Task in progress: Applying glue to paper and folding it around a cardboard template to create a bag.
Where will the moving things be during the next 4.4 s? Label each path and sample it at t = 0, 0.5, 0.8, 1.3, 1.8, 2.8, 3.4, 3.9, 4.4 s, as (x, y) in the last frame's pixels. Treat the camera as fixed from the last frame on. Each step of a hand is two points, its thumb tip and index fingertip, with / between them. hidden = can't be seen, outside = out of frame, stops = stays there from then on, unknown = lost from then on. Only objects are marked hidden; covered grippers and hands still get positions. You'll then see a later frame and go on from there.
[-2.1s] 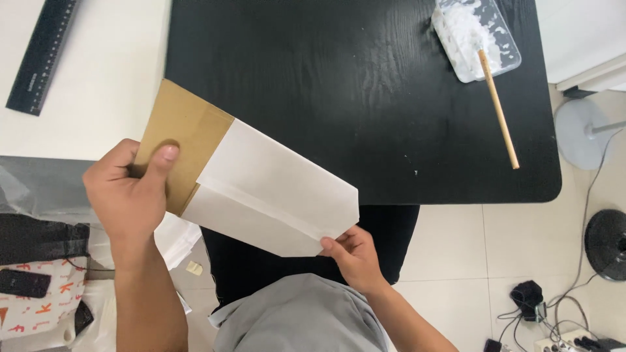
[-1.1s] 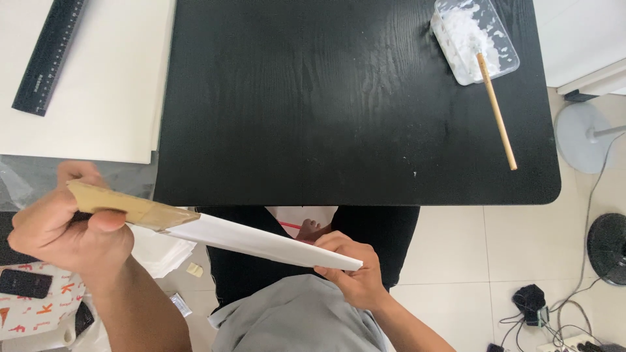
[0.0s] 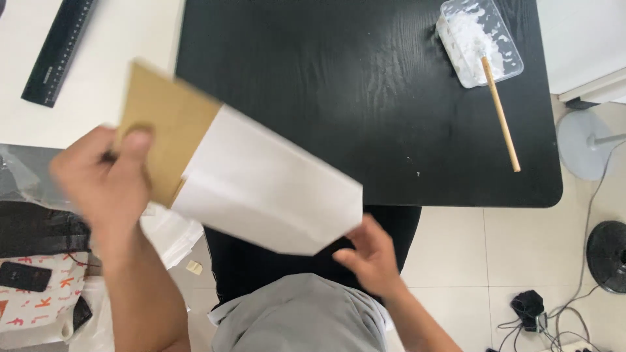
brown cardboard template: (186, 145) (286, 67) (292, 70) (279, 81) (270, 100) (267, 102) (230, 124) (209, 150) (170, 112)
folded white paper bag: (268, 184) (327, 145) (328, 148) (324, 155) (328, 162) (327, 156) (308, 158) (296, 186) (453, 153)
left hand: (143, 126)/(115, 173) (264, 113)/(267, 98) (285, 118)/(268, 95) (279, 125)/(269, 123) (270, 144)/(271, 144) (243, 101)/(223, 91) (202, 114)/(195, 136) (174, 148)/(155, 172) (53, 105)/(74, 135)
right hand: (337, 252)/(339, 223) (384, 174)/(369, 163) (384, 185)/(371, 175) (384, 186)/(372, 175) (393, 183)/(381, 167) (401, 176)/(386, 159) (352, 209)/(356, 195) (349, 225)/(348, 215) (469, 207)/(478, 192)

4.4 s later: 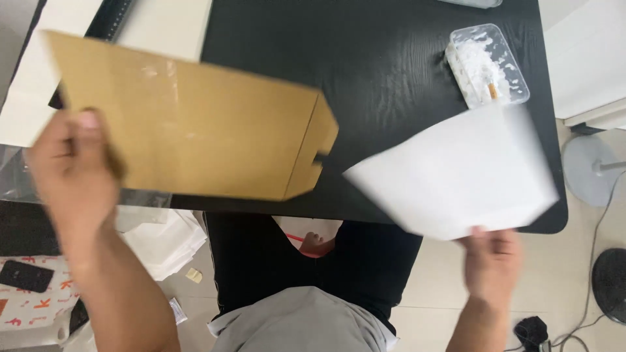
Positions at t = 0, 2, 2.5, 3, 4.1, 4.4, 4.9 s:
brown cardboard template: (196, 125) (316, 126) stops
folded white paper bag: (460, 174) hidden hidden outside outside stops
black ruler: (111, 22) outside outside outside outside outside outside
left hand: (87, 113)/(102, 141) outside outside outside (142, 18)/outside (142, 5)/(137, 13) (192, 92)/(163, 56)

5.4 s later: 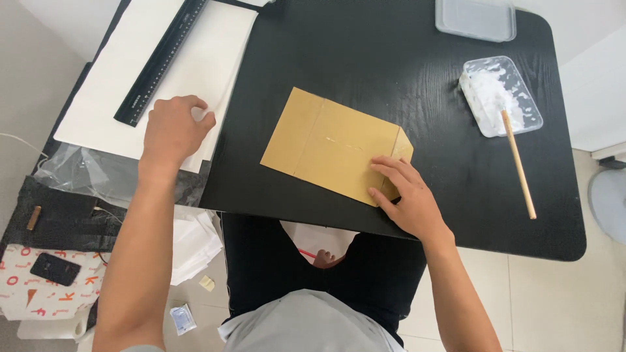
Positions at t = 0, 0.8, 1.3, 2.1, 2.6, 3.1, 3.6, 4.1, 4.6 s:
brown cardboard template: (336, 147) (336, 147) (336, 147) (336, 147) (336, 147) (336, 147) (336, 147) (336, 147) (375, 176)
black ruler: (168, 49) (168, 49) (168, 49) (168, 49) (168, 49) (168, 49) (168, 49) (187, 45) (184, 50)
white paper sheet: (176, 73) (177, 73) (176, 73) (155, 69) (277, 119) (324, 133) (325, 143) (325, 141) (317, 123)
left hand: (209, 115)/(199, 109) (179, 122)/(181, 116) (194, 129)/(184, 142) (98, 74)/(119, 56) (314, 185)/(324, 175) (336, 216)/(328, 203) (215, 113)/(203, 94) (166, 103)/(172, 89) (307, 150)/(307, 134)
right hand: (370, 189)/(371, 167) (369, 185)/(369, 169) (371, 184)/(369, 168) (371, 183)/(369, 168) (374, 187)/(394, 144) (378, 187)/(388, 156) (385, 179)/(380, 156) (388, 178)/(384, 151) (373, 205)/(398, 156)

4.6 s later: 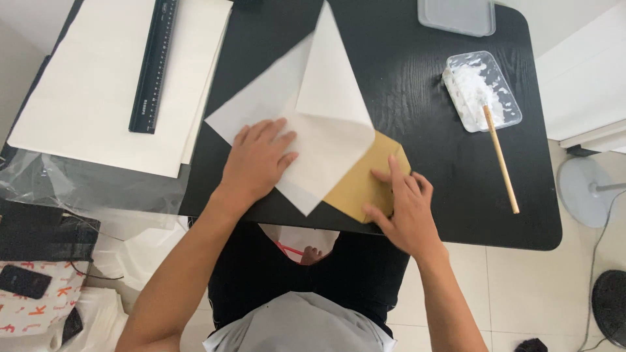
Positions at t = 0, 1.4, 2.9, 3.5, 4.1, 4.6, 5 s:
brown cardboard template: (364, 178) (360, 87) (344, 110) (345, 108) (345, 103) stops
white paper sheet: (303, 122) (342, 153) (345, 174) stops
left hand: (295, 152)/(293, 136) (298, 166)/(312, 163) (314, 92)/(312, 79) (296, 101)/(299, 97) (299, 104)/(300, 90) stops
right hand: (364, 208)/(388, 158) (379, 154)/(372, 117) (388, 108)/(387, 96) (388, 116)/(390, 111) stops

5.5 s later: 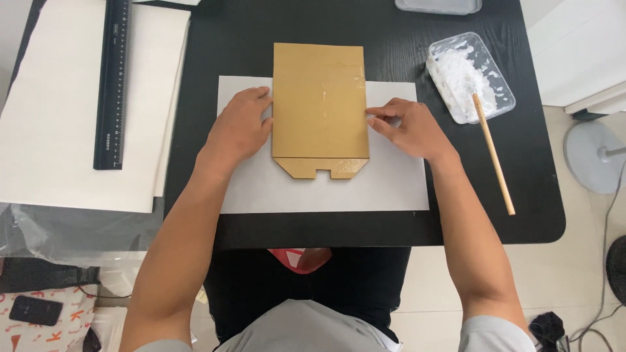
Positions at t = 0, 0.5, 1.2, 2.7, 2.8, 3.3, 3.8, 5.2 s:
left hand: (271, 118)/(271, 99) (268, 120)/(271, 102) (268, 120)/(270, 101) (256, 112)/(243, 88) (250, 111)/(238, 76) (246, 104)/(248, 95) (276, 101)/(294, 91) (303, 118)/(315, 111)

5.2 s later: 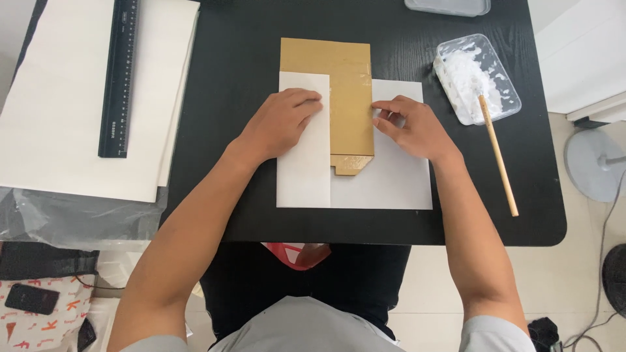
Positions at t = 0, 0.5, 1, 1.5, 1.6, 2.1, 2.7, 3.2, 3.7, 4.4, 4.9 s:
brown cardboard template: (339, 103) (338, 105) (309, 66) stops
white paper sheet: (328, 188) (335, 189) (340, 189) (341, 187) (341, 187) (326, 162) (328, 159) stops
left hand: (309, 113)/(321, 107) (311, 123)/(318, 115) (310, 127)/(317, 116) (310, 126)/(317, 116) (310, 126)/(317, 116) (310, 128)/(318, 117) (313, 127)/(318, 105) (311, 128)/(315, 107) (308, 129)/(309, 116) (280, 163)/(291, 138) (280, 242)/(297, 207)
right hand: (376, 121)/(374, 107) (374, 121)/(371, 105) (388, 112)/(411, 93) (417, 110)/(429, 103) (413, 105)/(420, 107) (336, 123)/(343, 124) (314, 140)/(328, 140) (325, 129)/(326, 123) (320, 132)/(311, 114) stops

